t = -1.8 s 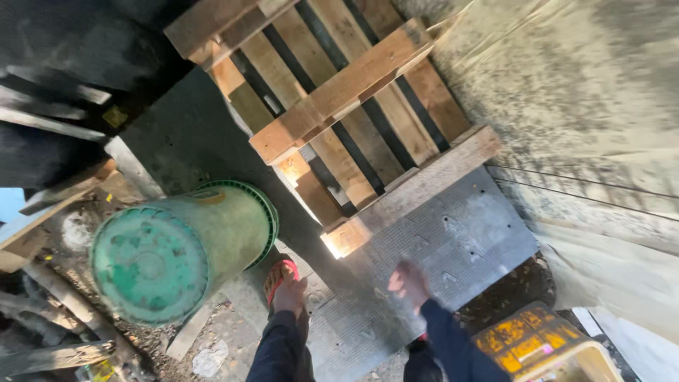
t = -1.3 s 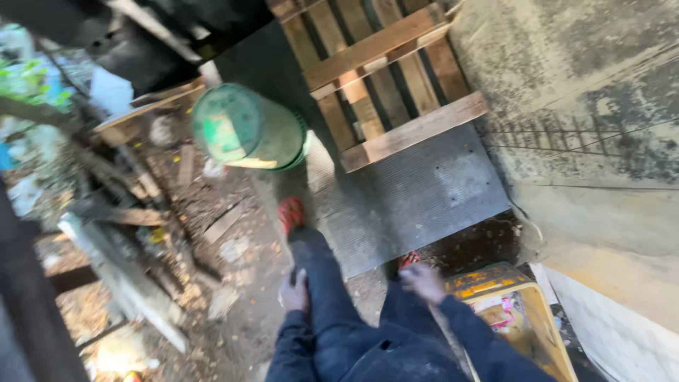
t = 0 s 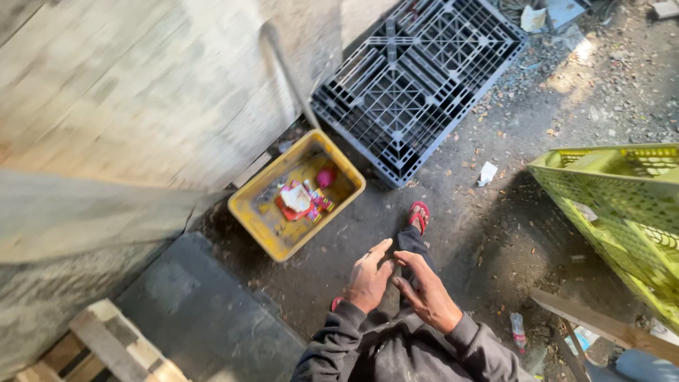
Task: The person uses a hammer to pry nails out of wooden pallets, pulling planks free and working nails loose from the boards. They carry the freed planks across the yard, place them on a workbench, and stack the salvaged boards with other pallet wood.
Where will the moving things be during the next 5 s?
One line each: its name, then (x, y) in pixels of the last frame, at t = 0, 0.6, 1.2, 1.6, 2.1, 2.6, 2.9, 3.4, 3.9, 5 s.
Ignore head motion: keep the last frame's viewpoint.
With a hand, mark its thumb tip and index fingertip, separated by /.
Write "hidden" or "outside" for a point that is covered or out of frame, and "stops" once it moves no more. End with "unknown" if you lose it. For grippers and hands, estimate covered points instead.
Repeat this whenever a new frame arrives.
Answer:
left hand: (392, 255)/(391, 232) (439, 98)/(465, 96) outside outside outside outside outside outside outside outside
right hand: (391, 279)/(392, 250) (494, 103)/(480, 65) outside outside outside outside outside outside outside outside

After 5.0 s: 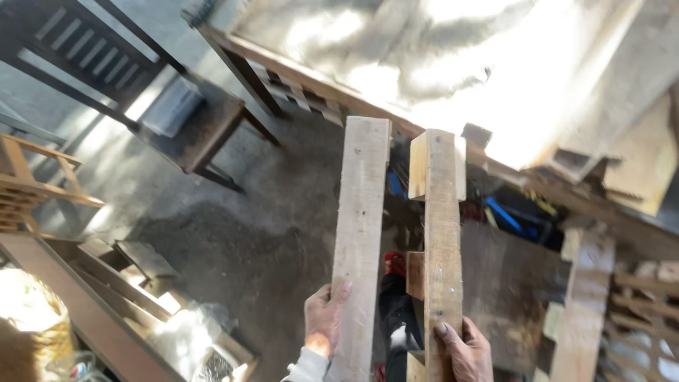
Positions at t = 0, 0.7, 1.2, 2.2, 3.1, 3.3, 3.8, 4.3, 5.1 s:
pale whitish pallet runner with blocks: (359, 244) (335, 59) (367, 16) (379, 10) (367, 4) outside hidden hidden outside
golden-brown pallet runner with blocks: (442, 260) (425, 56) outside outside outside outside stops
pale pinkish pallet runner with blocks: (581, 313) (581, 313) (581, 313) (581, 313) (581, 313) (581, 313) (581, 313) (568, 337) (454, 332)
left hand: (348, 282)/(351, 288) (325, 48)/(327, 68) outside/(349, 2) outside outside outside (432, 189)/(441, 182) (446, 190)/(455, 182) (463, 194)/(466, 190)
right hand: (442, 323)/(443, 312) (424, 102)/(423, 107) (397, 32)/(404, 35) outside/(379, 11) outside (346, 4)/outside (434, 238)/(434, 233) (535, 356)/(590, 372) (434, 314)/(450, 334)

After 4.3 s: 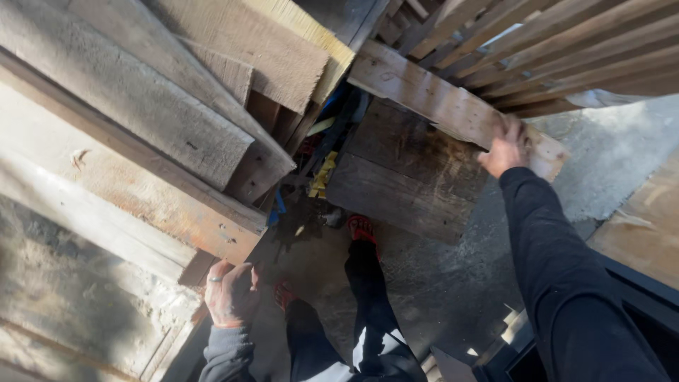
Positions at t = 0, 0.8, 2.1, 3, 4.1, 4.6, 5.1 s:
pale whitish pallet runner with blocks: hidden outside outside outside outside outside (1, 243)
pale pinkish pallet runner with blocks: (454, 109) (425, 279) outside outside outside stops
left hand: (258, 260)/(248, 256) (268, 257)/(262, 252) outside outside outside outside outside
right hand: (467, 150)/(493, 97) (421, 285)/(438, 251) outside outside outside outside (21, 317)/(50, 291)

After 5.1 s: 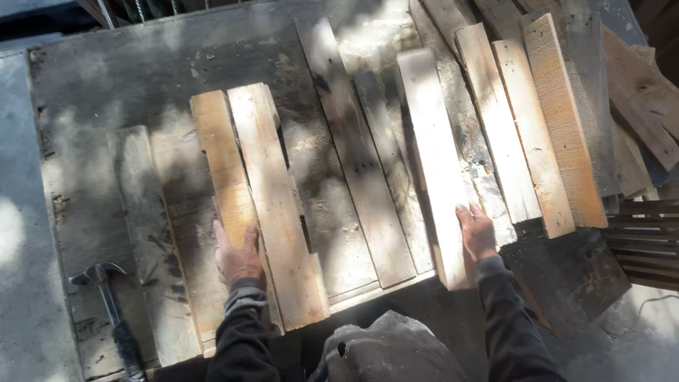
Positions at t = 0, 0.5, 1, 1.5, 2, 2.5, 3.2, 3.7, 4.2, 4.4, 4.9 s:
pale whitish pallet runner with blocks: (438, 164) (438, 165) (496, 368) outside (619, 277) (618, 263) hidden hidden hidden hidden hidden
golden-brown pallet runner with blocks: (233, 202) (229, 210) (236, 250) (243, 289) stops
left hand: (253, 227)/(213, 222) (243, 219)/(196, 217) unknown
right hand: (461, 202)/(460, 201) (462, 206)/(464, 219) outside outside (641, 300)/(632, 304) (590, 300)/(595, 293) (385, 350)/(382, 344) (264, 366)/(260, 364) (246, 317)/(244, 312) (245, 314)/(243, 309) (245, 322)/(245, 318)

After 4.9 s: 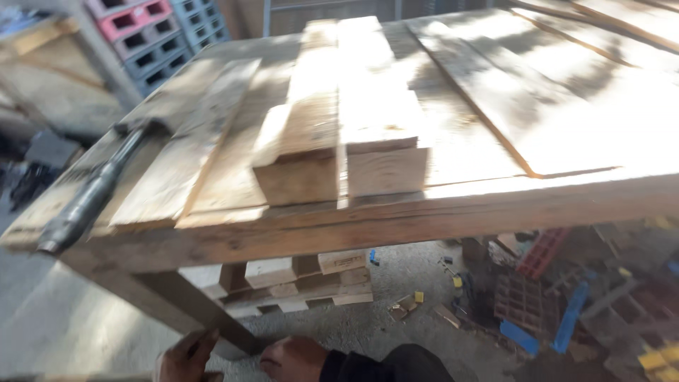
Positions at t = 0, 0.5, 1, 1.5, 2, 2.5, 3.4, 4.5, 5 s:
golden-brown pallet runner with blocks: (313, 90) (313, 90) (313, 90) (313, 90) (313, 90) (313, 90) (313, 90) (275, 123) (279, 125)
reddish-brown knotted pallet runner with blocks: (271, 272) (271, 272) (261, 261) (266, 265) (315, 286) outside (374, 120) (342, 55) (303, 85)
left hand: (222, 332)/(221, 319) (231, 316)/(215, 313) (220, 320)/(215, 316) (218, 323)/(216, 321) (183, 310)/(183, 316) outside outside/(314, 78) (258, 105)/(260, 135) (283, 111)/(257, 155)
right hand: (262, 366)/(264, 364) (254, 355)/(255, 349) (224, 294)/(223, 241) (240, 297)/(225, 244) (288, 305)/(294, 276) outside/(414, 357) (460, 83)/(444, 158) (343, 31)/(367, 35) (292, 82)/(321, 77)

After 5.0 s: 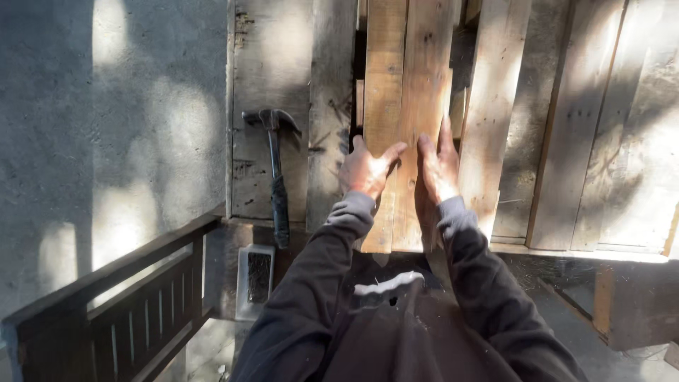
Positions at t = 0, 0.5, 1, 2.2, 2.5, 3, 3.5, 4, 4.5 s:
golden-brown pallet runner with blocks: (383, 101) (382, 97) (384, 92) (378, 98) (324, 123) (423, 128) (436, 115) (480, 98) (474, 105)
pale pinkish pallet runner with blocks: (491, 101) (491, 101) (491, 101) (491, 101) (491, 101) (491, 101) (494, 110) (536, 100) (536, 123)
reddish-brown knotted pallet runner with blocks: (424, 101) (427, 96) (431, 90) (424, 105) (389, 95) (380, 97) stops
left hand: (402, 145)/(365, 148) (408, 150)/(367, 149) (409, 138)/(367, 134) (397, 141)/(401, 128) (342, 197)/(324, 187) (431, 190)/(427, 184) (447, 165)/(463, 155) (509, 143)/(469, 143) (509, 151)/(458, 144)
right hand: (419, 128)/(445, 98) (425, 129)/(448, 107) (427, 109)/(455, 85) (422, 137)/(443, 102) (395, 136)/(414, 106) (493, 162)/(504, 143) (492, 151)/(495, 140) (537, 125)/(537, 122) (536, 165)/(533, 145)

